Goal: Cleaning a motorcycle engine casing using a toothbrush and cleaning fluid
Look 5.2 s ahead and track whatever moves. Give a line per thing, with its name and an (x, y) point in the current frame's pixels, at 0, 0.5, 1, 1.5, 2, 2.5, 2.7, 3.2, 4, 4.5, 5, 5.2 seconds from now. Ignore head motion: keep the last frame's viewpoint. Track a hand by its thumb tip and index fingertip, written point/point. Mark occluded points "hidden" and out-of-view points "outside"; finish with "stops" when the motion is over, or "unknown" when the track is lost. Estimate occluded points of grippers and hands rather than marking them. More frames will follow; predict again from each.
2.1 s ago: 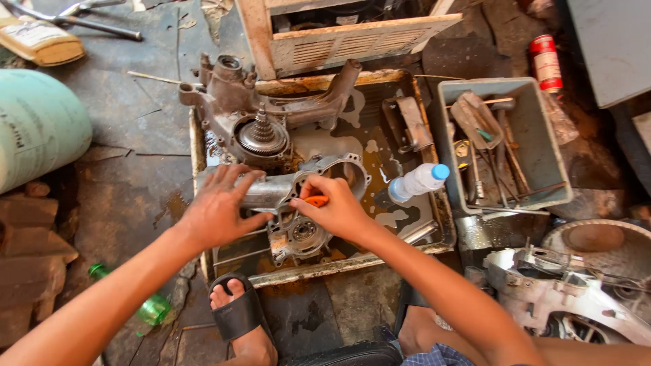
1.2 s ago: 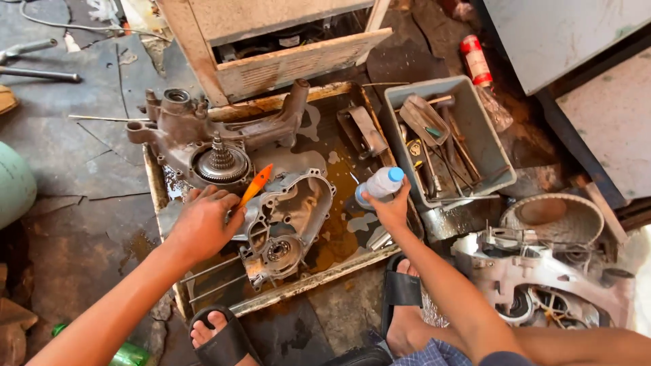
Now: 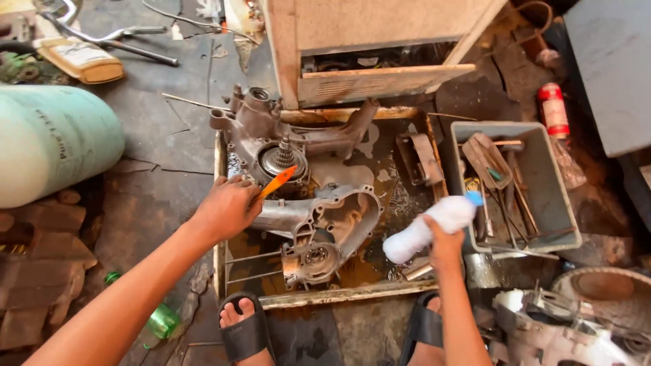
orange-handled brush: (275, 184) (272, 181) (271, 183) (267, 184) (258, 185) (254, 186) (253, 188) (249, 188) (240, 193) (243, 195) (265, 187) (300, 190)
plastic bottle with blue cap: (431, 227) (382, 203) (374, 204) (349, 199) (332, 193) (335, 190) (349, 189) (378, 191) (389, 227) (446, 205) (446, 211) (446, 211)
silver engine casing half: (310, 224) (306, 222) (303, 222) (300, 227) (297, 227) (296, 226) (297, 227) (302, 225) (304, 225) stops
left hand: (260, 203)/(254, 202) (255, 202)/(250, 199) (255, 202)/(250, 199) (252, 203)/(248, 200) (242, 208)/(236, 208) (238, 212)/(232, 212) (238, 211)/(231, 211) (234, 213)/(226, 213) (227, 212)/(216, 211) (227, 212)/(214, 218) (249, 209)/(241, 206) (288, 219)/(283, 218)
right hand: (415, 208)/(444, 216) (356, 208)/(346, 197) (355, 214)/(348, 199) (330, 206)/(320, 194) (311, 196)/(305, 190) (309, 187)/(306, 182) (319, 192)/(319, 188) (342, 189)/(343, 187) (368, 228)/(359, 213) (430, 218)/(441, 188) (455, 220)/(501, 201) (427, 221)/(428, 174)

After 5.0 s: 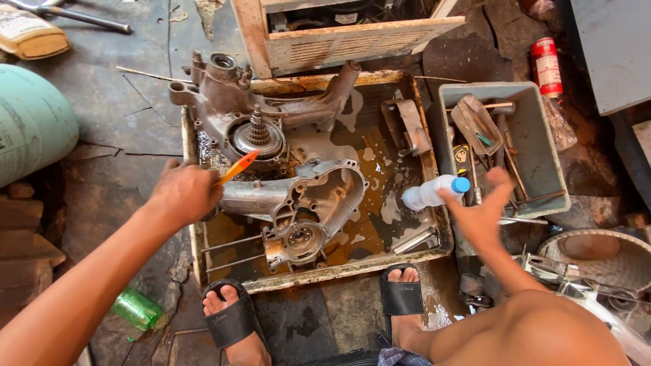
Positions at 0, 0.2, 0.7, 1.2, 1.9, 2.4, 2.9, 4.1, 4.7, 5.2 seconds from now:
orange-handled brush: (236, 169) (272, 171) (295, 164) (288, 173) (290, 181) (290, 176) (279, 187) (264, 170) (267, 171) (261, 168)
left hand: (220, 193)/(211, 191) (261, 203)/(256, 202) (291, 199)/(284, 190) (217, 221)/(219, 205) (208, 217)/(215, 205) stops
right hand: (442, 193)/(490, 171) (410, 199)/(411, 146) (283, 172)/(287, 182) (274, 187)/(280, 195) (289, 186)/(295, 184) (283, 184)/(289, 184) (275, 194)/(277, 197) (256, 178)/(261, 181) (256, 176)/(259, 182) (252, 175)/(254, 179)

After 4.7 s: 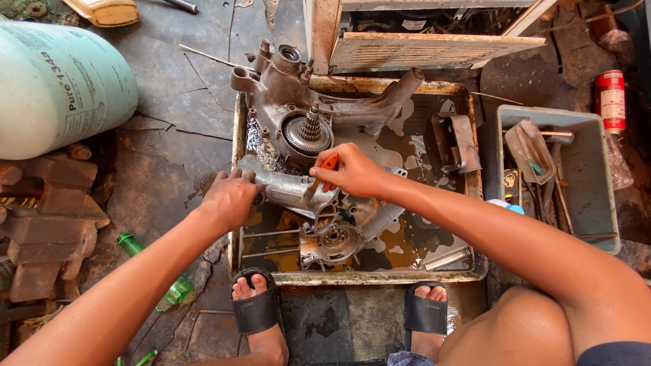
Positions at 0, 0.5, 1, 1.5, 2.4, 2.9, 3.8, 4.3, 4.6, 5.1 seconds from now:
orange-handled brush: (324, 171) (320, 168) (326, 159) (331, 164) (309, 191) (303, 191) (292, 200) (302, 192) (309, 196) (315, 197)
left hand: (252, 210)/(260, 196) (251, 208)/(260, 196) (253, 210)/(260, 195) (252, 208)/(259, 196) (249, 209)/(260, 193) (245, 210)/(258, 187) (247, 216)/(259, 185) (243, 213)/(258, 186) (243, 211)/(258, 186) (238, 208)/(257, 187)
right hand: (313, 174)/(315, 181) (311, 173)/(310, 178) (313, 168)/(315, 171) (315, 172)/(317, 176) (297, 200)/(297, 199) (292, 203)/(296, 206) (284, 204)/(287, 209) (291, 202)/(297, 201) (299, 204)/(305, 205) (305, 207)/(310, 211)

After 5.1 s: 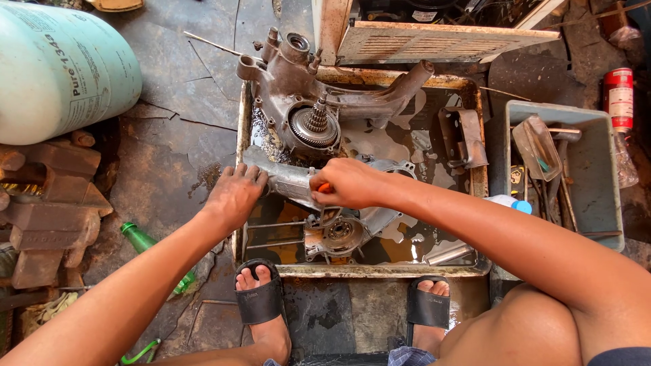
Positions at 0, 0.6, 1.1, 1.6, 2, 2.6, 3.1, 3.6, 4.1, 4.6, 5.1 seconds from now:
orange-handled brush: (323, 188) (346, 196) (358, 208) (358, 183) (348, 178) (349, 193) (353, 222) (362, 215) (365, 199) (365, 213) (368, 206)
left hand: (245, 198)/(264, 177) (250, 193)/(257, 182) (251, 201)/(259, 177) (255, 192)/(262, 179) (259, 190)/(262, 181) (258, 186)/(262, 182) (257, 191)/(261, 180) (253, 189)/(258, 181) stops
right hand: (314, 198)/(318, 201) (337, 201)/(341, 199) (345, 203)/(356, 202) (341, 192)/(346, 197) (339, 176)/(348, 179) (342, 198)/(346, 199) (371, 240)/(363, 236) (371, 236)/(365, 231) (373, 220)/(368, 215) (375, 233)/(368, 229) (379, 229)/(373, 224)

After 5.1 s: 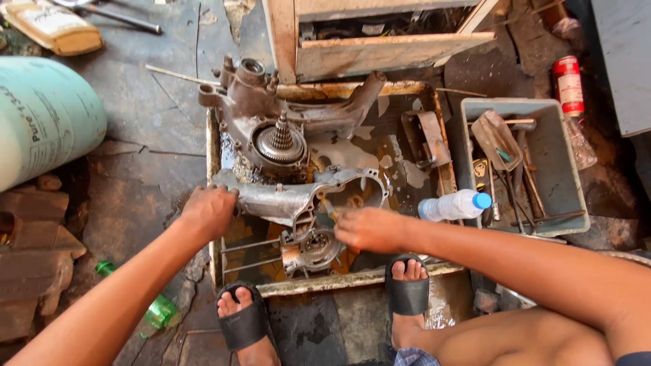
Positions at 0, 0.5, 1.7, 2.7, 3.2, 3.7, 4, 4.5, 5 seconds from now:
orange-handled brush: (337, 217) (333, 218) (293, 178) (282, 206) (271, 214) (273, 216) (264, 222) (263, 231) (271, 214)
left hand: (223, 213)/(229, 203) (226, 212)/(231, 203) (230, 217)/(234, 200) (229, 223)/(233, 202) stops
right hand: (350, 238)/(343, 234) (341, 235)/(336, 230) (288, 185)/(296, 187) (269, 216)/(283, 227) (262, 220)/(273, 227) (264, 224)/(284, 232) (260, 233)/(279, 238) (259, 241)/(281, 243) (263, 223)/(283, 230)

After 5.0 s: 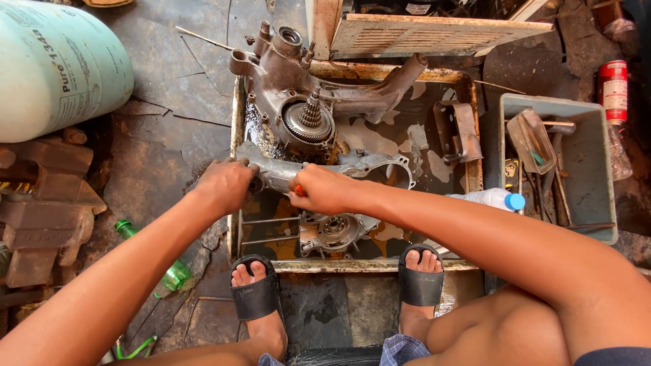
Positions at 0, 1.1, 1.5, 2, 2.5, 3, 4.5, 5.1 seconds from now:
orange-handled brush: (298, 189) (304, 193) (303, 192) (304, 208) (296, 204) (288, 202) (353, 239) (334, 245)
right hand: (289, 198)/(309, 207) (294, 198)/(313, 208) (293, 202)/(314, 210) (294, 212)/(308, 218) (290, 212)/(309, 215) (284, 210)/(302, 217) (348, 245)/(353, 246) (333, 251)/(338, 245)

